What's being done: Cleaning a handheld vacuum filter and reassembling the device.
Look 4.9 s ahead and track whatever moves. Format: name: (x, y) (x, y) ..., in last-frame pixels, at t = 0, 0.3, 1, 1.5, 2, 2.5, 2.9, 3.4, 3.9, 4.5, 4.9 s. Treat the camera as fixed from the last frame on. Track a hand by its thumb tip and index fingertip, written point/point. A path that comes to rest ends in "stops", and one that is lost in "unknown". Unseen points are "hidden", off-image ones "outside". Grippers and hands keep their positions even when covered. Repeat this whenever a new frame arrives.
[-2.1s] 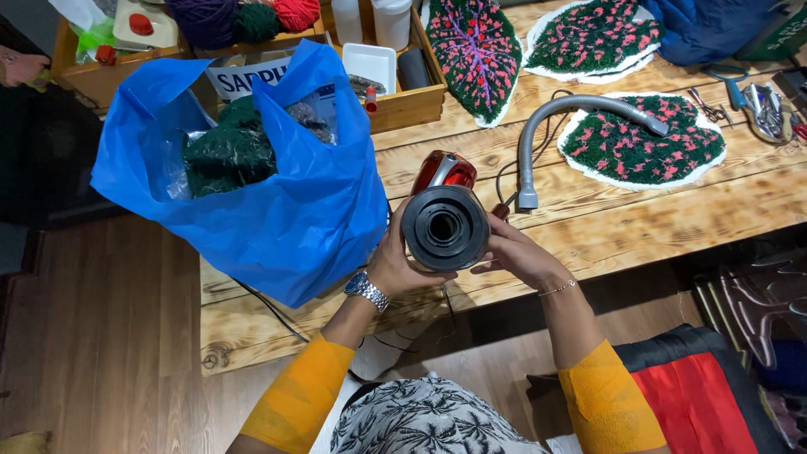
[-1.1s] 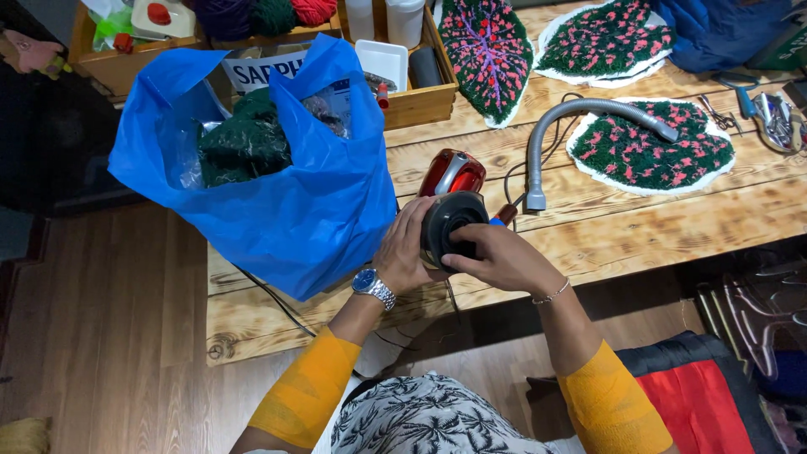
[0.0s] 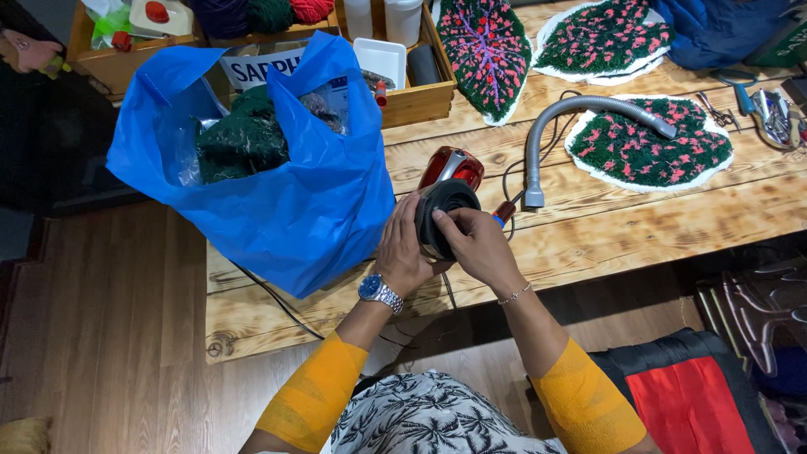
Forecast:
left hand: (449, 263)/(413, 194) (449, 261)/(411, 194) (449, 269)/(416, 189) (450, 264)/(417, 186) (451, 270)/(422, 188) (451, 274)/(424, 191) (451, 277)/(426, 193) (450, 272)/(424, 191) (445, 273)/(419, 195) (449, 276)/(412, 199) (474, 276)/(417, 198)
right hand: (435, 216)/(441, 227) (433, 210)/(434, 231) (476, 237)/(445, 216) (461, 254)/(441, 217) (464, 258)/(443, 232) (467, 260)/(442, 238) (467, 262)/(443, 241) (447, 264)/(429, 207) (444, 269)/(421, 210) (439, 264)/(431, 216) (488, 262)/(476, 217)

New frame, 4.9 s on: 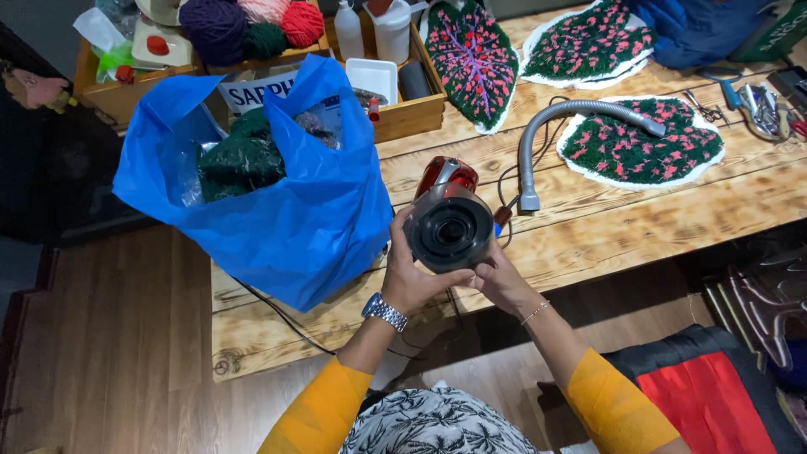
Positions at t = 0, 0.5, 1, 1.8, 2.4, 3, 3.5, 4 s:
translucent grey dust cup with black filter: (449, 230) (477, 233) (471, 236) (476, 232) (488, 210) (480, 193) (484, 167) (523, 125)
left hand: (468, 276)/(409, 203) (440, 234)/(435, 220) (437, 232)/(448, 240) (448, 230)/(457, 241) (448, 210)/(457, 213) (453, 215)/(465, 196) (458, 205)/(460, 196) (444, 162)/(436, 160)
right hand: (482, 262)/(469, 221) (484, 269)/(490, 208) (470, 270)/(476, 210) (480, 266)/(481, 212) (486, 259)/(505, 201) (545, 232)/(489, 213) (531, 188)/(491, 188) (547, 150)/(506, 156)

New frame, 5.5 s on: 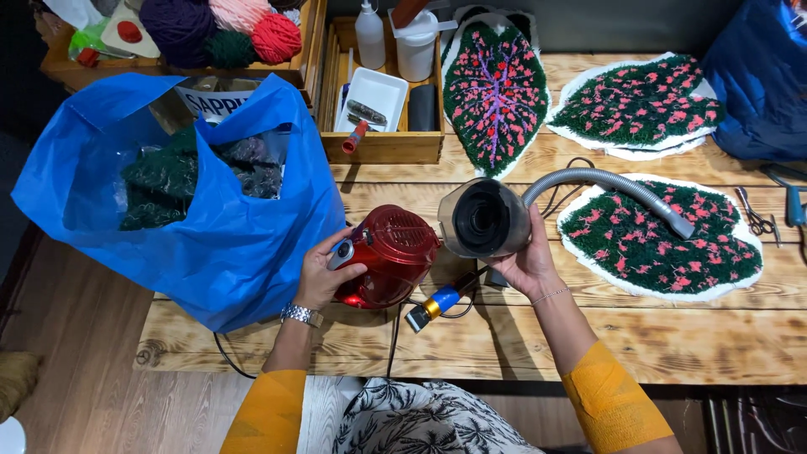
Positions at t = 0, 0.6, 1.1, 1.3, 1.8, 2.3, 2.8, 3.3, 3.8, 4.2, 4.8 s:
translucent grey dust cup with black filter: (484, 219) (478, 231) (546, 278) (547, 287) (551, 292) (551, 292) (551, 292) (551, 292) (543, 290) (549, 299) (499, 269)
red handheld vacuum body: (385, 256) (377, 260) (379, 260) (385, 259) (392, 263) (403, 261) (407, 262) (409, 263) (409, 263) (400, 265) (396, 276)
left hand: (362, 268)/(353, 230) (350, 268)/(344, 229) (352, 266)/(346, 226) (359, 265)/(355, 226) (368, 267)/(366, 227) (385, 264)/(383, 224) (391, 266)/(389, 226) (393, 263)/(392, 224) (393, 264)/(390, 226) (380, 271)/(379, 232) (378, 283)/(381, 240)
right hand: (535, 205)/(492, 206) (531, 211)/(491, 216) (588, 265)/(557, 273) (587, 269)/(566, 272) (579, 249)/(599, 255) (463, 244)/(459, 242) (564, 231)/(562, 239) (610, 247)/(607, 249) (555, 280)/(559, 281) (579, 294)/(568, 287) (551, 243)/(519, 250)

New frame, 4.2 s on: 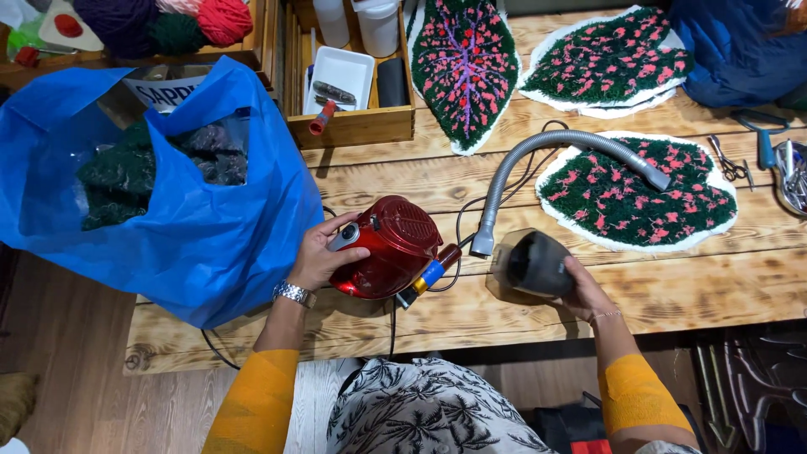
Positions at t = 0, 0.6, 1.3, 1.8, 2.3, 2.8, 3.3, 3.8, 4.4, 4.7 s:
translucent grey dust cup with black filter: (533, 265) (481, 239) (455, 252) (432, 257) (410, 239) (385, 238) (396, 236) (394, 235) (410, 222) (410, 217)
red handheld vacuum body: (385, 247) (380, 258) (382, 264) (372, 268) (357, 267) (338, 282) (345, 278) (346, 271) (360, 266) (356, 264)
grey flexible vacuum hose: (554, 136) (554, 136) (554, 136) (554, 136) (554, 136) (547, 144) (561, 132) (574, 125) (581, 105) (588, 99)
left hand: (365, 254)/(360, 216) (363, 266)/(363, 223) (391, 277)/(386, 229) (390, 283)/(378, 232) (376, 279)/(355, 231) (342, 267)/(328, 247) (346, 265)/(337, 241) (355, 264)/(335, 236) (365, 256)/(344, 235) (364, 252)/(340, 232)
right hand: (565, 259)/(554, 254) (532, 211)/(502, 222) (464, 224)/(478, 211) (442, 234)/(456, 221) (431, 216)/(446, 201) (478, 237)/(485, 241) (453, 193)/(453, 197) (447, 199)/(443, 202) (478, 152)/(472, 170) (474, 148)/(468, 167)

